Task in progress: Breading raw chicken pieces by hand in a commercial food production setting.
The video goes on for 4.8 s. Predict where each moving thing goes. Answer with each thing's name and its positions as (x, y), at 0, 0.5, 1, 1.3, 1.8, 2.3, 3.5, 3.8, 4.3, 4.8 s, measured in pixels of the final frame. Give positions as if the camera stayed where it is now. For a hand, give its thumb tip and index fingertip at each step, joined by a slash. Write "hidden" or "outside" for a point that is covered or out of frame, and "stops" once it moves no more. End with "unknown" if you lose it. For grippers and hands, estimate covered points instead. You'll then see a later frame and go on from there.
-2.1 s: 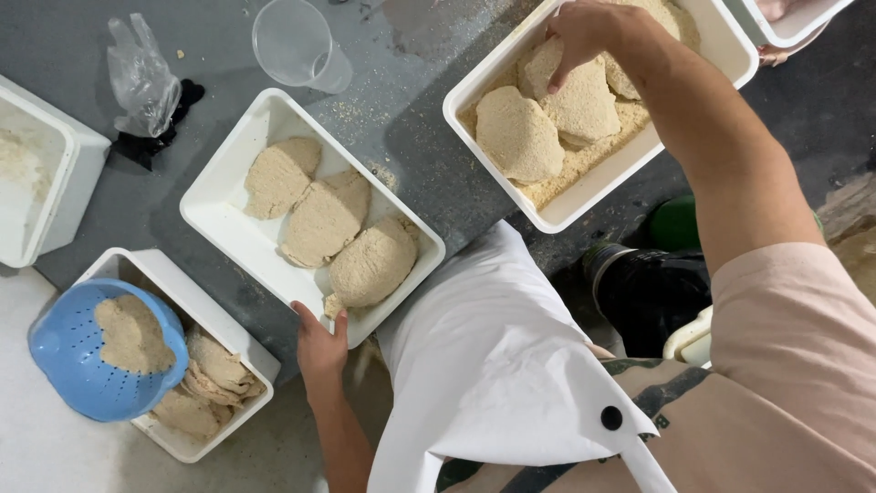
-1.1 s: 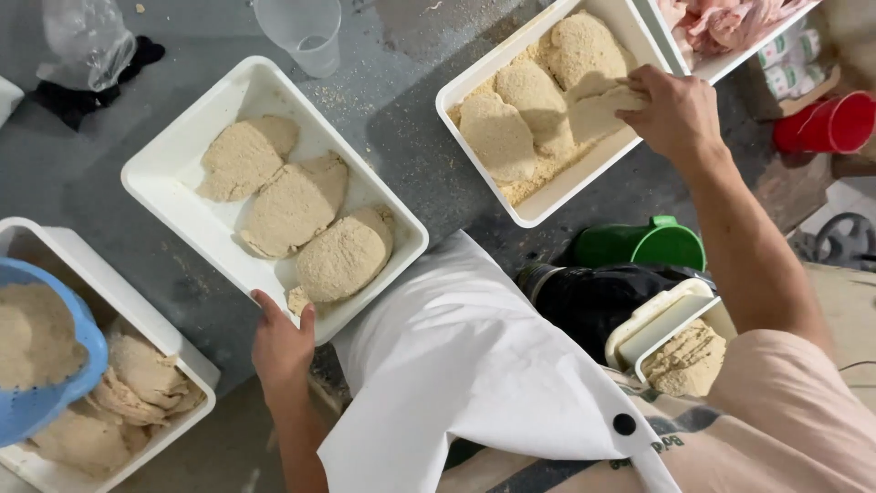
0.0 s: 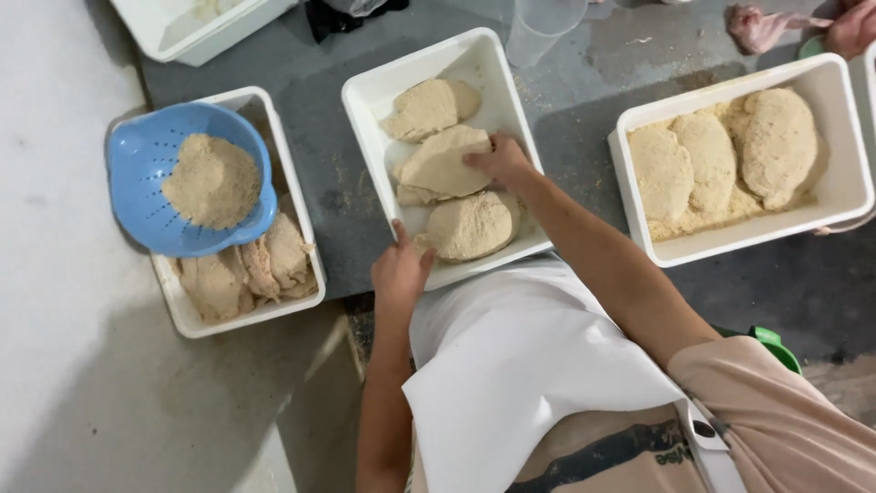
breaded chicken cutlet: (660, 174) (660, 174) (655, 180) (653, 181) (672, 181) (783, 162) (425, 110) stops
breaded chicken cutlet: hidden hidden hidden hidden hidden (663, 182) (663, 182) (663, 182) (658, 186) (681, 202)
right hand: (464, 161)/(480, 145) (655, 150)/(672, 132) (631, 153)/(655, 136) (625, 158)/(646, 139) (672, 178)/(668, 151) (798, 170)/(819, 143) (624, 118)/(632, 110) (647, 166)/(659, 147) (616, 169)/(634, 144) (660, 210)/(647, 178)

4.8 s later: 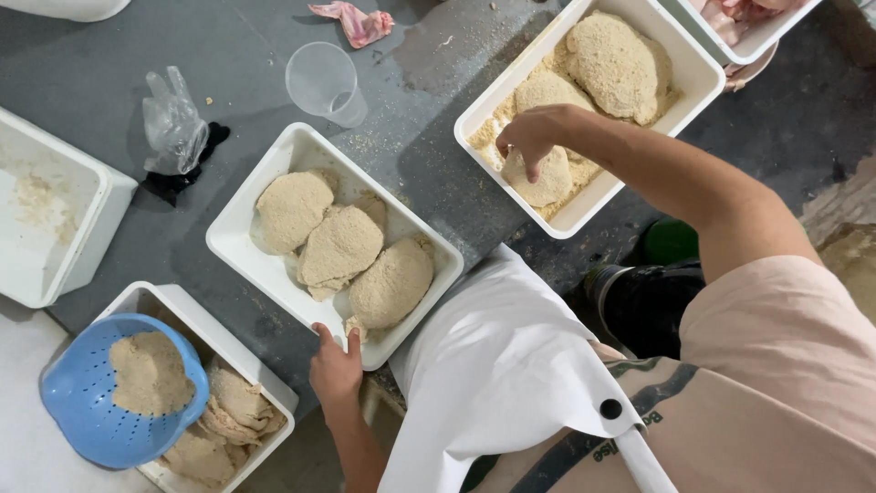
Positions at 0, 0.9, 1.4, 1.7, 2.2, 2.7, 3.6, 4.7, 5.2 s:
breaded chicken cutlet: (539, 175) (566, 129) (302, 272) (326, 256) (333, 252) stops
breaded chicken cutlet: (552, 95) (552, 95) (552, 95) (552, 95) (554, 113) (549, 115) (542, 119) (614, 99) (409, 230)
left hand: (354, 329)/(315, 325) (350, 338)/(312, 329) (346, 338)/(311, 330) (349, 344)/(312, 334) (346, 341)/(311, 334) (349, 335)/(312, 330) (347, 334)/(310, 330) (347, 340)/(312, 332) (331, 349)/(295, 340)
right hand: (532, 187)/(510, 161) (598, 133)/(591, 103) (326, 265)/(321, 228) (342, 247)/(337, 213) (564, 144)/(596, 130) (555, 128)/(587, 129) (540, 146)/(556, 136) (642, 100)/(646, 45) (423, 246)/(406, 199)

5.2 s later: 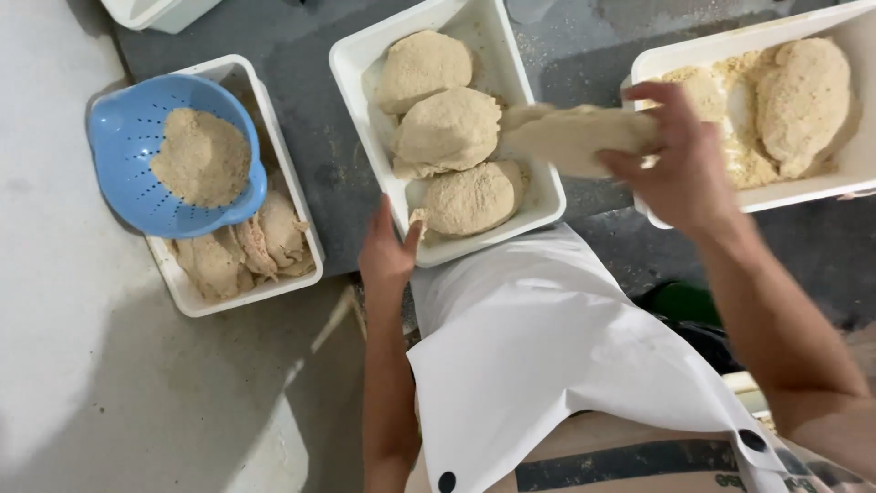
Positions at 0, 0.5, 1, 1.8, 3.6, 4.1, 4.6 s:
breaded chicken cutlet: (578, 138) (472, 199) stops
small breaded chicken cutlet: (698, 93) (698, 93) (683, 117) (742, 72) (423, 61) stops
large breaded chicken cutlets: (803, 100) (803, 100) (803, 100) (803, 100) hidden hidden (781, 101)
left hand: (417, 219)/(380, 193) (463, 239)/(455, 216) (475, 233)/(459, 207) (436, 215)/(418, 195) (441, 261)/(392, 220) (451, 232)/(405, 207) (448, 227)/(408, 230)
right hand: (605, 155)/(630, 95) (536, 188)/(541, 145) (688, 125)/(720, 90) (738, 88)/(750, 68) unknown

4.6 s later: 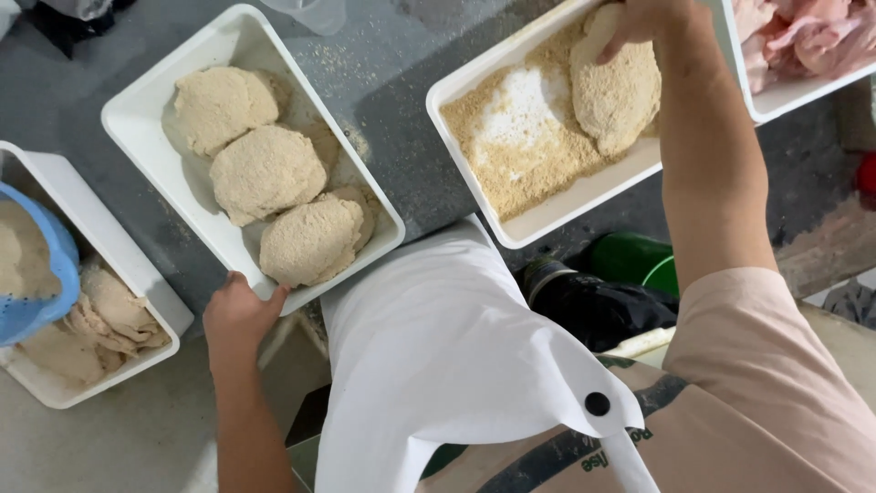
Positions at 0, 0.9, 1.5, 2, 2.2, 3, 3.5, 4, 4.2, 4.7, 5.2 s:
large breaded chicken cutlets: (616, 82) (628, 100) (672, 100) (470, 88) (255, 128) (218, 110) stops
left hand: (286, 287)/(246, 298) (296, 282)/(236, 279) (283, 279)/(261, 301) (243, 280)/(222, 232) (111, 228)/(165, 177) (97, 113)/(133, 103) (210, 237)/(188, 217) (275, 268)/(247, 238) (283, 272)/(256, 245) (303, 260)/(281, 230) (310, 258)/(286, 225)
right hand: (597, 60)/(602, 8) (629, 115)/(658, 69) (670, 110)/(718, 73) (437, 140)/(444, 84) (206, 170)/(209, 96) (327, 146)/(318, 134) (418, 174)/(419, 143) (568, 112)/(596, 105) (616, 93)/(641, 100) (590, 84)/(619, 110) (585, 90)/(608, 103)

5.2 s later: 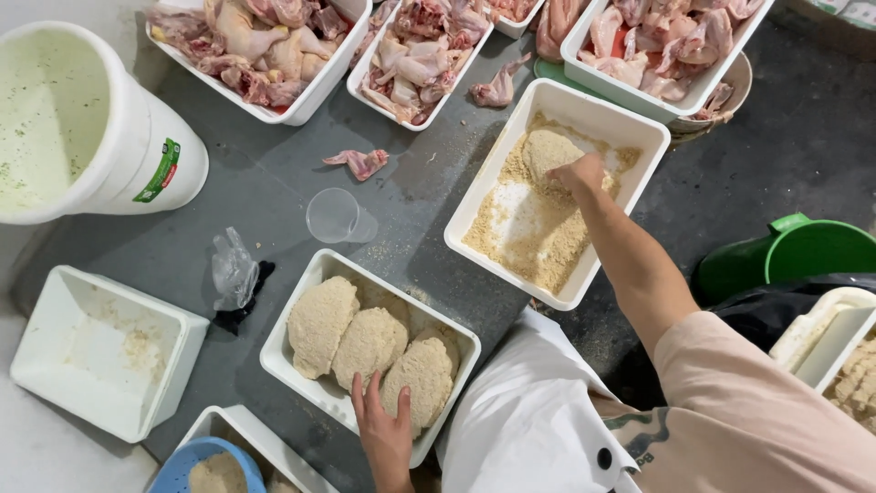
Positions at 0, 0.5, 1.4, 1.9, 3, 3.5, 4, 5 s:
small breaded chicken cutlet: (552, 157) (533, 159) (465, 252) (406, 388) (418, 394) stops
white tub of breadcrumbs: (557, 192) (557, 192) (557, 192) (557, 192) (557, 192) (557, 192) (557, 192) (415, 303)
left hand: (405, 388)/(381, 373) (397, 402)/(375, 386) (380, 412)/(364, 388) (384, 394)/(368, 397) (489, 324)/(490, 313) (444, 375)/(417, 402) (497, 347)/(479, 323) (372, 440)/(374, 466)
right hand: (546, 173)/(570, 170) (526, 157)/(565, 162) (474, 267)/(462, 228) (423, 375)/(399, 341) outside (817, 318)/(813, 314) (664, 248)/(673, 214) (511, 207)/(529, 202)

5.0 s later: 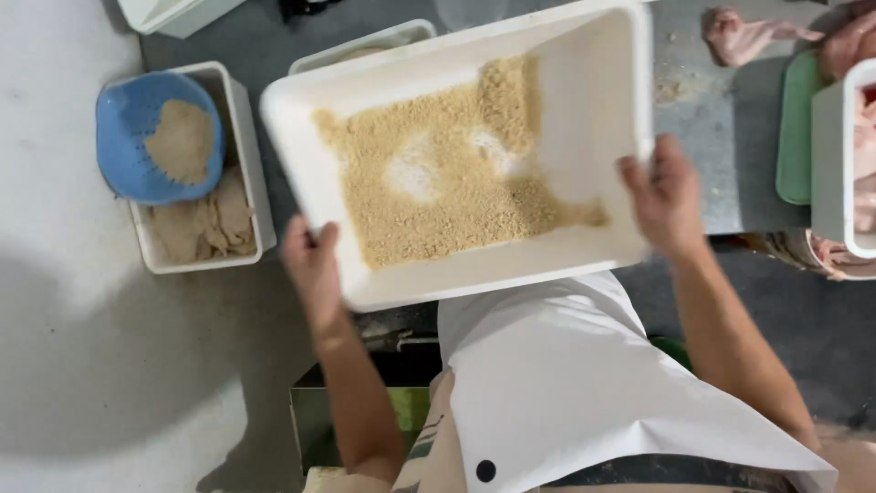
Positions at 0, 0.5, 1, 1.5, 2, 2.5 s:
white tub of breadcrumbs: (465, 157) (247, 207) outside (55, 197) outside (216, 163)
left hand: (337, 226)/(323, 245) (92, 298)/(77, 324) outside (4, 280)/(44, 281) outside (120, 258)/(102, 261)
right hand: (628, 165)/(647, 177) (364, 187)/(377, 178) (338, 227)/(333, 201) (398, 224)/(397, 206) (474, 203)/(476, 181) (572, 211)/(590, 173)

